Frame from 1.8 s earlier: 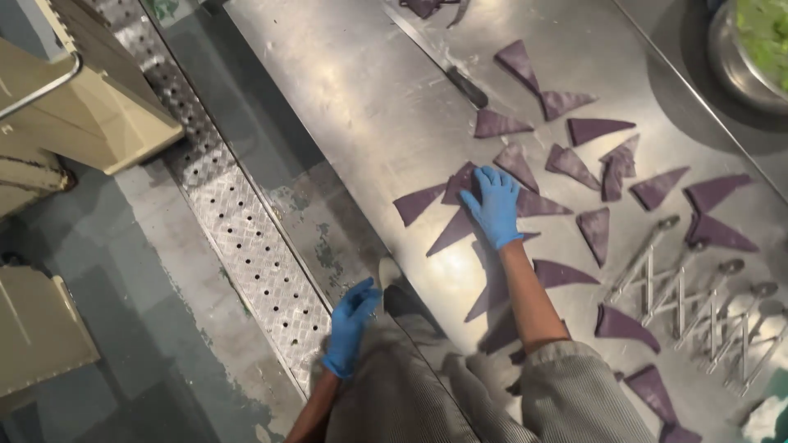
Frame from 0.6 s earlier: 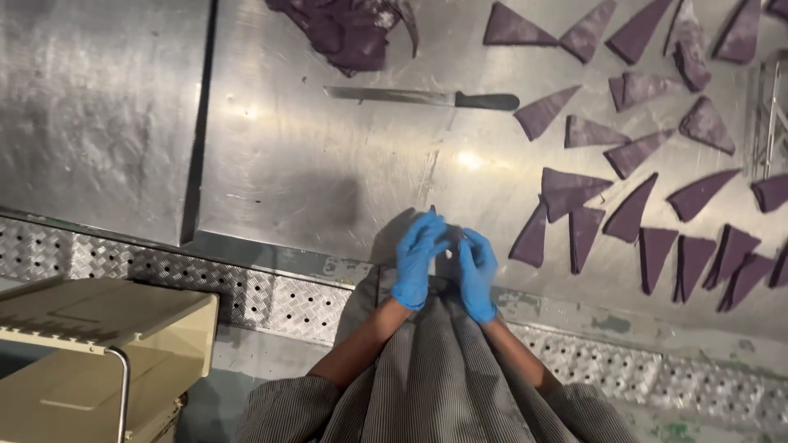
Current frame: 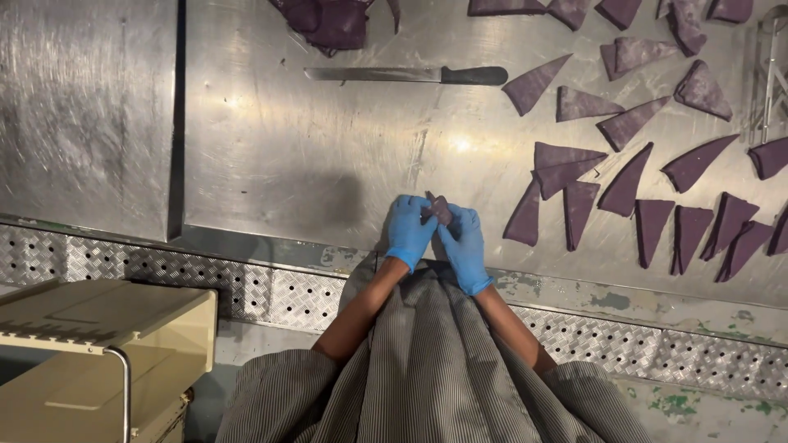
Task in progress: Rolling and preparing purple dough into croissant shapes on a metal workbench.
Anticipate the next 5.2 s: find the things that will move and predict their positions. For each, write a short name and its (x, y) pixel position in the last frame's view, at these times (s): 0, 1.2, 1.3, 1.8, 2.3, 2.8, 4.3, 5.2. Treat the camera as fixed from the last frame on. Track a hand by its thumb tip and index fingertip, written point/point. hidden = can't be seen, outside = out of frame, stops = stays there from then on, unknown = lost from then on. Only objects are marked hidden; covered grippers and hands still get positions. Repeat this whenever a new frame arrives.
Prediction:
purple dough piece: (440, 209) (447, 201) (446, 201) (442, 194) (441, 190) (441, 175) (438, 187) (438, 179)
left hand: (435, 217)/(426, 204) (433, 217)/(428, 198) (432, 219)/(430, 206) (461, 252)/(453, 219) (461, 252)/(454, 217) (465, 252)/(458, 215) (433, 219)/(425, 208) (435, 221)/(432, 212)
right hand: (438, 227)/(448, 204) (454, 176)/(439, 178) (447, 179)/(434, 180) (441, 179)/(430, 182) (438, 155)/(427, 159) (435, 76)/(422, 88) (449, 221)/(450, 210) (446, 219)/(449, 208)

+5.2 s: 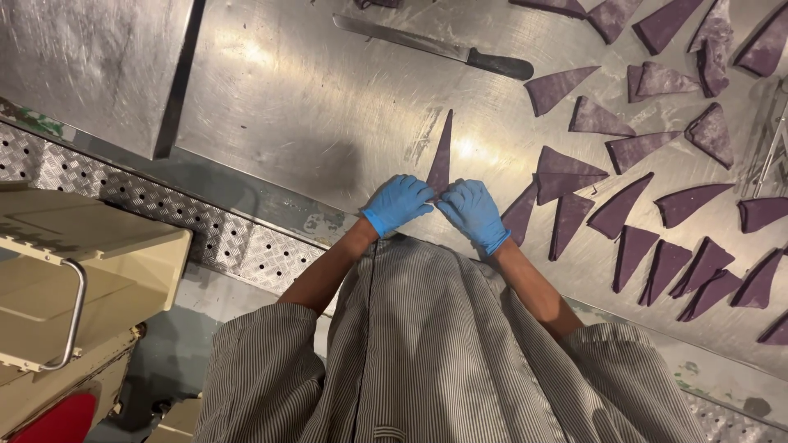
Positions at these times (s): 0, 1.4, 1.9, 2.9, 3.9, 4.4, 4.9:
purple dough piece: (440, 166) (438, 161) (438, 158) (439, 144) (477, 185) (495, 195) (513, 193)
left hand: (427, 207)/(426, 198) (430, 195)/(430, 186) (431, 192)/(431, 176) (431, 173)/(454, 152) (464, 190)/(473, 175) (481, 198)/(491, 176) (493, 208)/(504, 186)
right hand: (439, 206)/(445, 196) (436, 198)/(440, 183) (437, 191)/(440, 175) (438, 178)/(449, 152) (485, 194)/(498, 141) (504, 202)/(523, 151) (516, 205)/(537, 160)

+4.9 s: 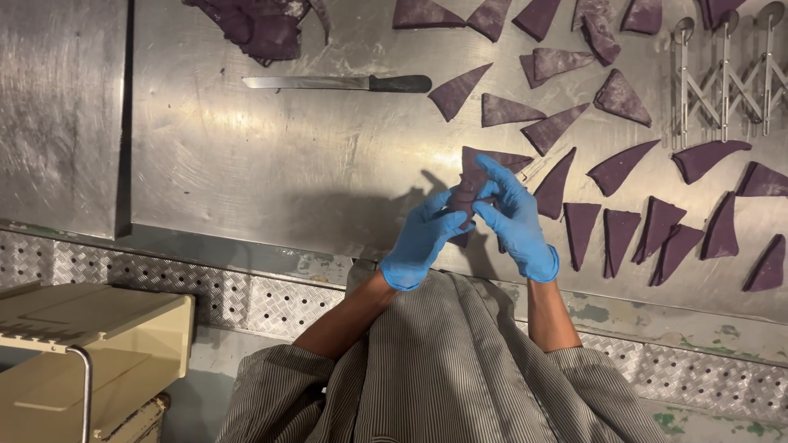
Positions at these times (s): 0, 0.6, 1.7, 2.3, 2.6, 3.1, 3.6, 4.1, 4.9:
purple dough piece: (465, 197) (491, 200) (601, 205) (742, 202) (739, 188) stops
purple dough piece: (490, 167) (490, 167) (490, 167) (490, 167) (534, 168) (524, 163) (452, 209) (421, 199) (412, 182)
left hand: (457, 215)/(464, 191) (480, 214)/(484, 186) (528, 200)/(522, 176) (485, 180)/(476, 155) (500, 183)/(494, 171) (520, 178)/(522, 161) (431, 219)/(425, 197) (419, 250)/(414, 222) (431, 257)/(425, 221)
right hand: (475, 207)/(484, 161) (503, 206)/(511, 162) (617, 201)/(604, 200) (727, 191)/(736, 212) (730, 202)/(742, 212) (548, 219)/(533, 212) (472, 187)/(451, 188) (422, 182)/(409, 183) (417, 116)/(402, 126)

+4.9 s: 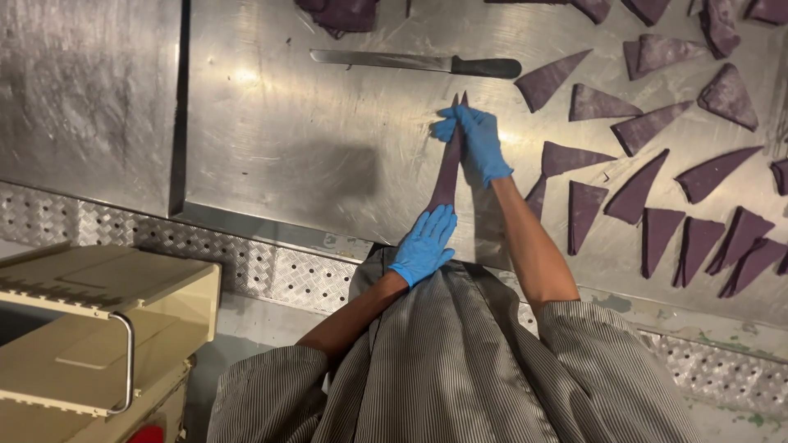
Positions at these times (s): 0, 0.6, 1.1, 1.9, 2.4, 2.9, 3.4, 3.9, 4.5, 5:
purple dough piece: (447, 176) (436, 178) (440, 190) (435, 194) (433, 191) (434, 192) (435, 188) (433, 186) stops
left hand: (455, 251)/(452, 214) (452, 252)/(455, 217) (421, 220)/(423, 204) (428, 213)/(425, 204) (426, 233)/(426, 211) (428, 219)/(425, 213) (427, 216)/(435, 210) (430, 216)/(435, 208) (433, 215)/(437, 201) (433, 212)/(437, 195)
right hand: (459, 105)/(441, 113) (468, 69)/(459, 64) (453, 228)/(453, 213) (445, 222)/(450, 214) (440, 230)/(446, 212) (442, 225)/(446, 214) (440, 224)/(443, 214) (440, 222)/(444, 206) (440, 220)/(442, 207) (444, 211)/(447, 199)

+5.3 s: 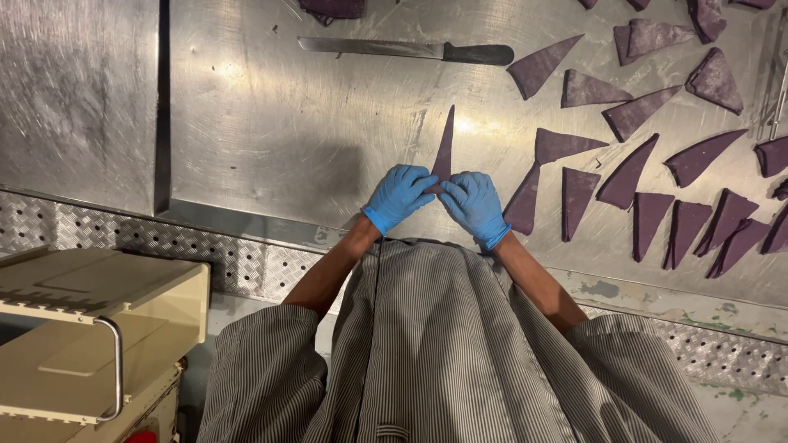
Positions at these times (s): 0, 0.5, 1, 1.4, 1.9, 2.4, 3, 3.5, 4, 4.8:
purple dough piece: (442, 161) (442, 157) (444, 153) (457, 167) (500, 190) (533, 200) (563, 191) (564, 178) (575, 179) (631, 190)
left hand: (430, 197)/(433, 179) (433, 193)/(436, 174) (439, 173)/(452, 143) (443, 165)/(450, 157) (483, 194)/(493, 173) (509, 203)/(521, 183) (530, 202)/(543, 180) (536, 195)/(545, 165) (548, 193)/(561, 165) (593, 190)/(597, 158)
right hand: (440, 196)/(444, 181) (438, 192)/(444, 174) (443, 183)/(466, 146) (458, 176)/(466, 127) (497, 202)/(510, 142) (535, 208)/(548, 155) (563, 199)/(576, 145) (559, 187)/(569, 135) (571, 181)/(581, 132) (621, 190)/(616, 151)

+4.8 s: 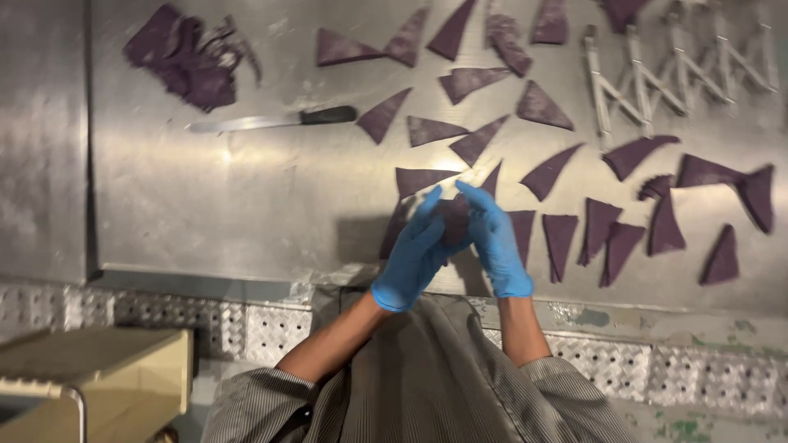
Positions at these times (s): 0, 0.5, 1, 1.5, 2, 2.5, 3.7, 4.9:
purple dough piece: (454, 219) (529, 217) (731, 158) (709, 132) (709, 132) (709, 132) (709, 132) hidden
purple dough piece: (394, 231) (394, 231) (394, 231) (394, 231) (412, 236) (360, 242) (312, 261) (328, 240)
purple dough piece: hidden hidden hidden hidden hidden hidden (359, 239) (435, 186)
left hand: (439, 223)/(448, 193) (443, 217)/(440, 204) (408, 209)/(411, 181) (405, 230)/(398, 206) (417, 240)/(407, 231) (362, 243)/(369, 214) (324, 257)/(332, 234) (321, 240)/(334, 228)
right hand: (469, 218)/(459, 185) (538, 216)/(528, 213) (730, 149)/(721, 156) (740, 133)/(749, 157) (434, 240)/(444, 219) (369, 277)/(381, 236) (394, 235)/(386, 237) (361, 211)/(347, 211)

